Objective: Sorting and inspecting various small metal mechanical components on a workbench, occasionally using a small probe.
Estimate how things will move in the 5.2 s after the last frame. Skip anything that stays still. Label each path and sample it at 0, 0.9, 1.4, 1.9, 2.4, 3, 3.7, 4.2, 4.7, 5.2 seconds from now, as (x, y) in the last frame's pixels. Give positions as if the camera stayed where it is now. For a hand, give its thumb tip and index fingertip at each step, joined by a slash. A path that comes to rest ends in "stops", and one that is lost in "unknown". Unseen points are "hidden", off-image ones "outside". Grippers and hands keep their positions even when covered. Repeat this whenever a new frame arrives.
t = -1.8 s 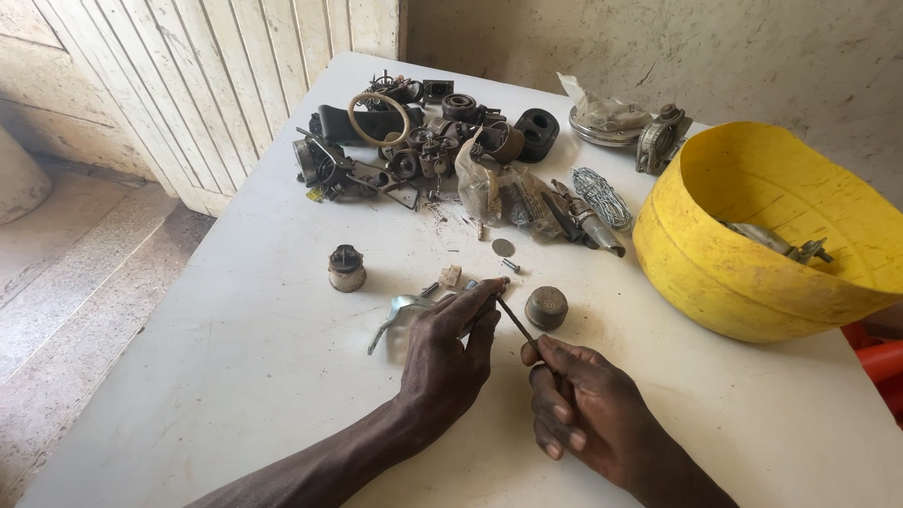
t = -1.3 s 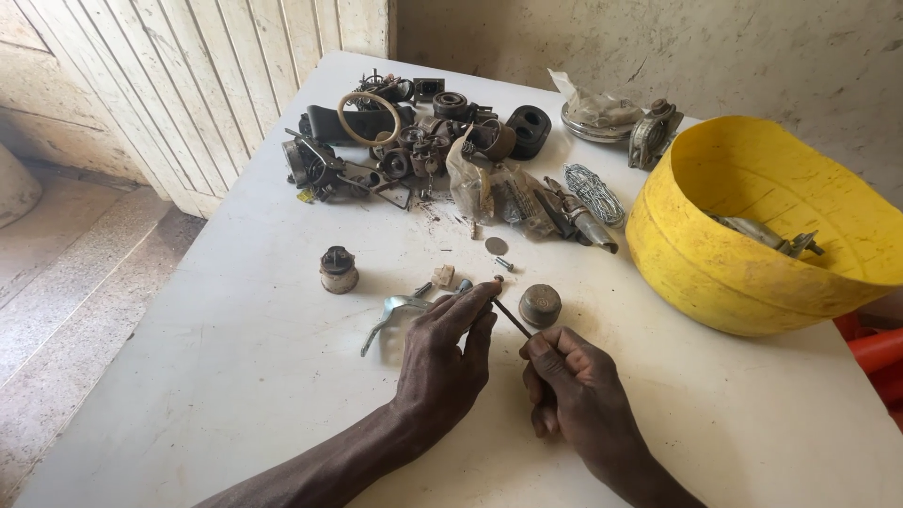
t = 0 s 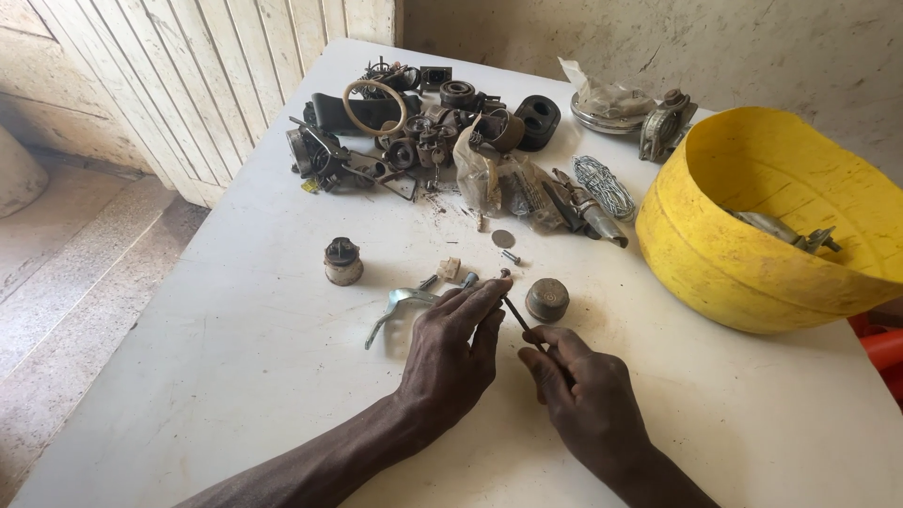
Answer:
thin metal probe: (526, 327) (527, 331) (534, 332) (552, 323) (573, 295) (529, 261) hidden hidden (301, 205) hidden
flat metal plate mechanism: hidden hidden hidden (496, 315) (481, 317) (474, 305) (482, 310) stops
left hand: (498, 306)/(510, 278) (501, 313)/(516, 290) (502, 314)/(514, 282) (509, 319)/(510, 282) (503, 322)/(502, 310) (485, 307)/(501, 307) (498, 309)/(492, 331) (495, 317)/(489, 327) (503, 329)/(490, 341) (480, 291)/(501, 285)
right hand: (527, 354)/(525, 336) (525, 349)/(527, 317) (540, 335)/(509, 341) (543, 328)/(528, 336) (553, 298)/(550, 312) (500, 260)/(492, 274) (271, 161)/(289, 171) (307, 178)/(319, 190) (299, 183)/(322, 195) (521, 280)/(521, 297)

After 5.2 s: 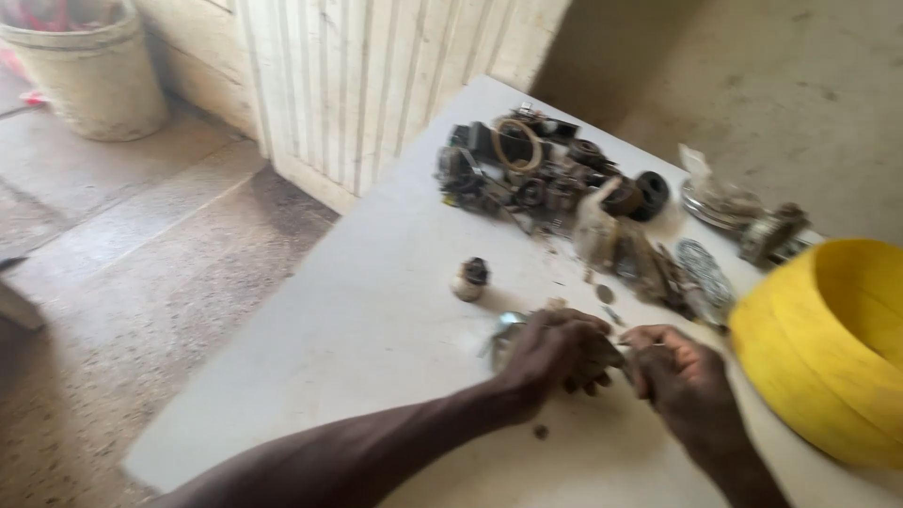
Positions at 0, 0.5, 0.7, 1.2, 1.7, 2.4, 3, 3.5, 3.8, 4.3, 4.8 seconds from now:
thin metal probe: hidden hidden hidden (625, 405) (662, 381) (637, 380) (629, 378) stops
flat metal plate mechanism: (593, 358) (591, 367) (594, 366) (587, 363) (596, 352) (592, 354) (595, 360) (602, 364) (604, 364) (615, 368) (612, 370)
left hand: (593, 339)/(611, 338) (594, 332)/(610, 343) (599, 334)/(612, 348) (600, 356)/(612, 355) (601, 357)/(613, 344) (607, 358)/(621, 348) (613, 358)/(623, 343) (614, 365)/(631, 351) (613, 365)/(630, 351) (624, 370)/(639, 358) (621, 372)/(636, 354)
right hand: (632, 338)/(627, 354) (616, 363)/(610, 367) (614, 361)/(615, 365) (609, 363)/(610, 375) (646, 383)/(631, 356) (637, 386)/(628, 378) (639, 373)/(613, 388) (630, 380)/(623, 374) (634, 371)/(612, 389) (635, 371)/(612, 408) (628, 374)/(616, 386)

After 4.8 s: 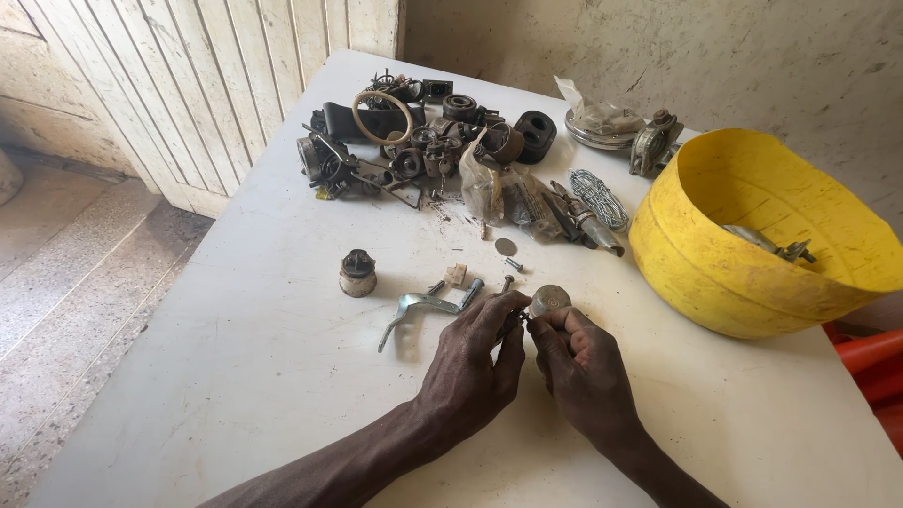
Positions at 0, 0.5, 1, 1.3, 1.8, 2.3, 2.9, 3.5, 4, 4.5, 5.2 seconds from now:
flat metal plate mechanism: (508, 325) (510, 327) (510, 327) (502, 320) (504, 321) (513, 335) (773, 201) hidden hidden hidden hidden
small beige block: (456, 274) (456, 274) (456, 274) (456, 274) (456, 274) (456, 274) (456, 274) (456, 274) (480, 283) (506, 293) (758, 196)
left hand: (518, 324)/(527, 304) (520, 329)/(529, 306) (519, 329)/(526, 305) (515, 320)/(519, 295) (522, 323)/(525, 298) (506, 300)/(528, 309) (477, 277)/(490, 270) (413, 231)/(423, 202) (425, 298)/(440, 307) (504, 292)/(515, 283) (431, 237)/(440, 234)
right hand: (533, 323)/(527, 336) (531, 332)/(525, 337) (524, 329)/(520, 339) (532, 336)/(534, 324) (535, 316)/(528, 339) (510, 339)/(502, 321) (813, 189)/(829, 194) (787, 182)/(796, 184) (532, 313)/(533, 308) (522, 330)/(528, 297) (745, 192)/(757, 194)

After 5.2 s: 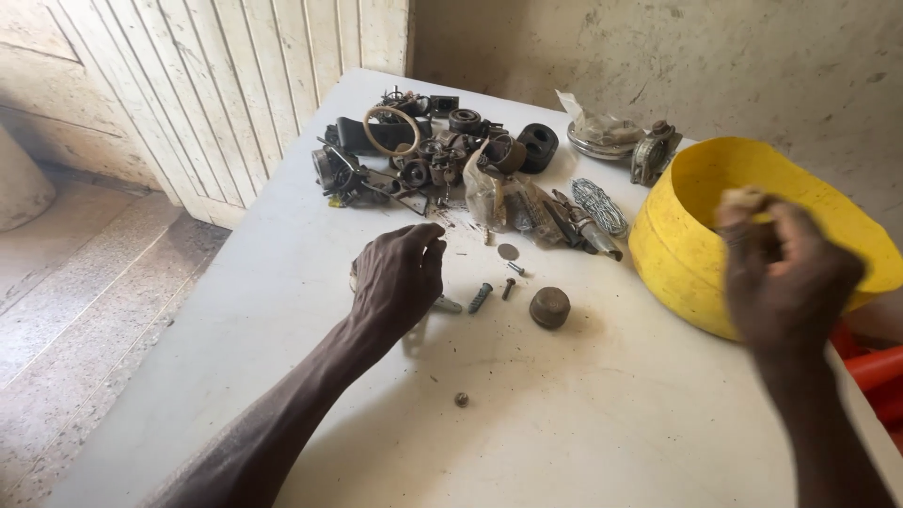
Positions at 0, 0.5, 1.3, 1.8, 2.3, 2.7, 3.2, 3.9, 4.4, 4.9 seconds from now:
bent silver bracket: (432, 306) (438, 307) (422, 247) (402, 256) (417, 259) (454, 264) (453, 266) (443, 255) (441, 257) (444, 242)
left hand: (435, 243)/(443, 240) (436, 316)/(447, 287) (433, 252)/(442, 237) (431, 231)/(436, 211) (443, 247)/(454, 233) (454, 269)/(464, 253) (459, 276)/(465, 259) (456, 277)/(464, 258) (456, 282)/(466, 263) (455, 267)/(464, 252)
right hand: (730, 198)/(743, 200) (772, 217)/(788, 219) (451, 307)/(441, 300) (466, 284)/(459, 277) (813, 144)/(825, 136) (761, 167)/(784, 178) (524, 264)/(522, 261) (489, 222)/(494, 231) (489, 245)/(487, 252) (559, 231)/(554, 222)

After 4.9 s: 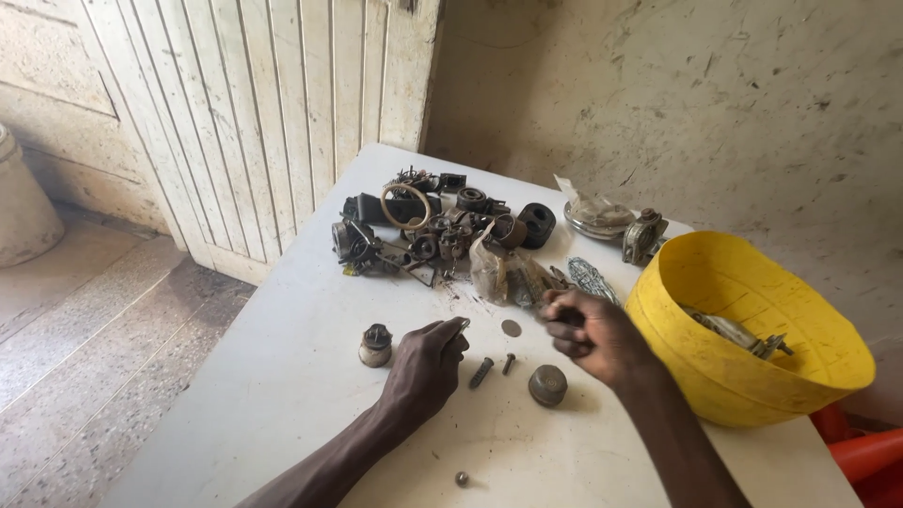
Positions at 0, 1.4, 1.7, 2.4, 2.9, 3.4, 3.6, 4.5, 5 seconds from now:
bent silver bracket: (460, 327) (463, 341) (455, 359) (469, 375) (445, 351) (461, 362) (508, 340) hidden hidden
thick threaded bolt: (481, 373) (481, 373) (481, 373) (488, 351) (509, 345) hidden hidden hidden hidden
slim dark bolt: (508, 364) (508, 364) (506, 366) (532, 326) hidden hidden hidden hidden hidden
beige socket with black top: (375, 346) (375, 346) (375, 346) (375, 346) (375, 346) (375, 346) (375, 346) (400, 333) (416, 325)
left hand: (460, 338)/(467, 322) (471, 372)/(484, 341) (466, 377)/(489, 354) (487, 355)/(486, 341) (475, 323)/(481, 339) (459, 302)/(489, 320) (470, 313)/(473, 299) (406, 357)/(390, 318) (425, 315)/(435, 308)
right hand: (556, 308)/(552, 299) (556, 327)/(545, 318) (510, 371)/(514, 370) (528, 323)/(528, 343) (506, 318)/(504, 339) (445, 376)/(457, 394) (504, 319)/(501, 343) (739, 292)/(751, 321) (508, 387)/(502, 387)

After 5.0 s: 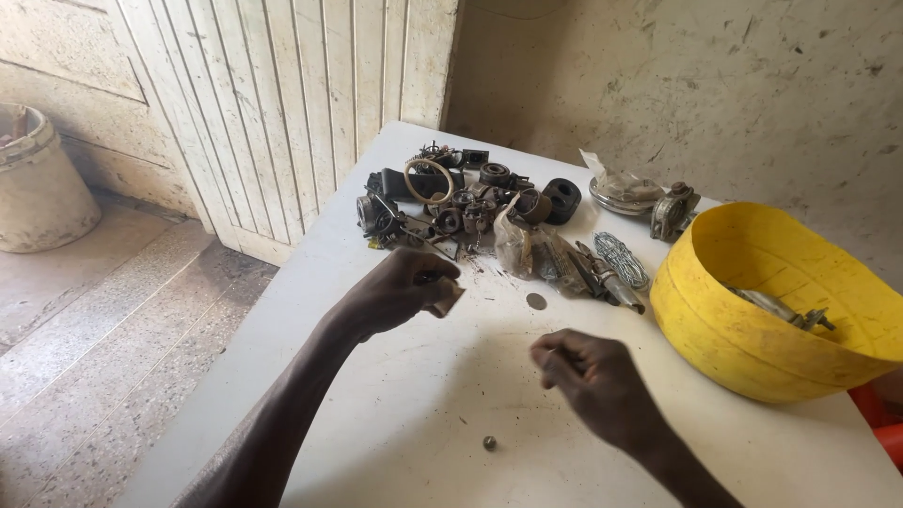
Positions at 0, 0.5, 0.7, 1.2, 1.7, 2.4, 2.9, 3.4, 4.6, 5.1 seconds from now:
thin metal probe: hidden hidden hidden hidden (550, 336) (563, 337) (562, 347) (574, 342) (564, 325) (565, 314)
beige socket with black top: (442, 295) (495, 327) (505, 341) (516, 321) (504, 319) (514, 327) (511, 332) (512, 325) (521, 337) (535, 341)
left hand: (451, 286)/(460, 280) (487, 302)/(510, 310) (497, 312)/(522, 319) (516, 330)/(523, 309) (516, 328)/(509, 306) (532, 346)/(527, 306) (531, 345)/(522, 329) (533, 343)/(520, 311) (538, 347)/(519, 318) (535, 353)/(532, 322)
right hand: (533, 358)/(527, 358) (522, 348)/(522, 328) (503, 370)/(519, 314) (517, 356)/(527, 320) (548, 348)/(533, 312) (558, 342)/(546, 319) (552, 350)/(540, 330) (559, 344)/(546, 321) (544, 350)/(543, 356) (525, 360)/(536, 326)

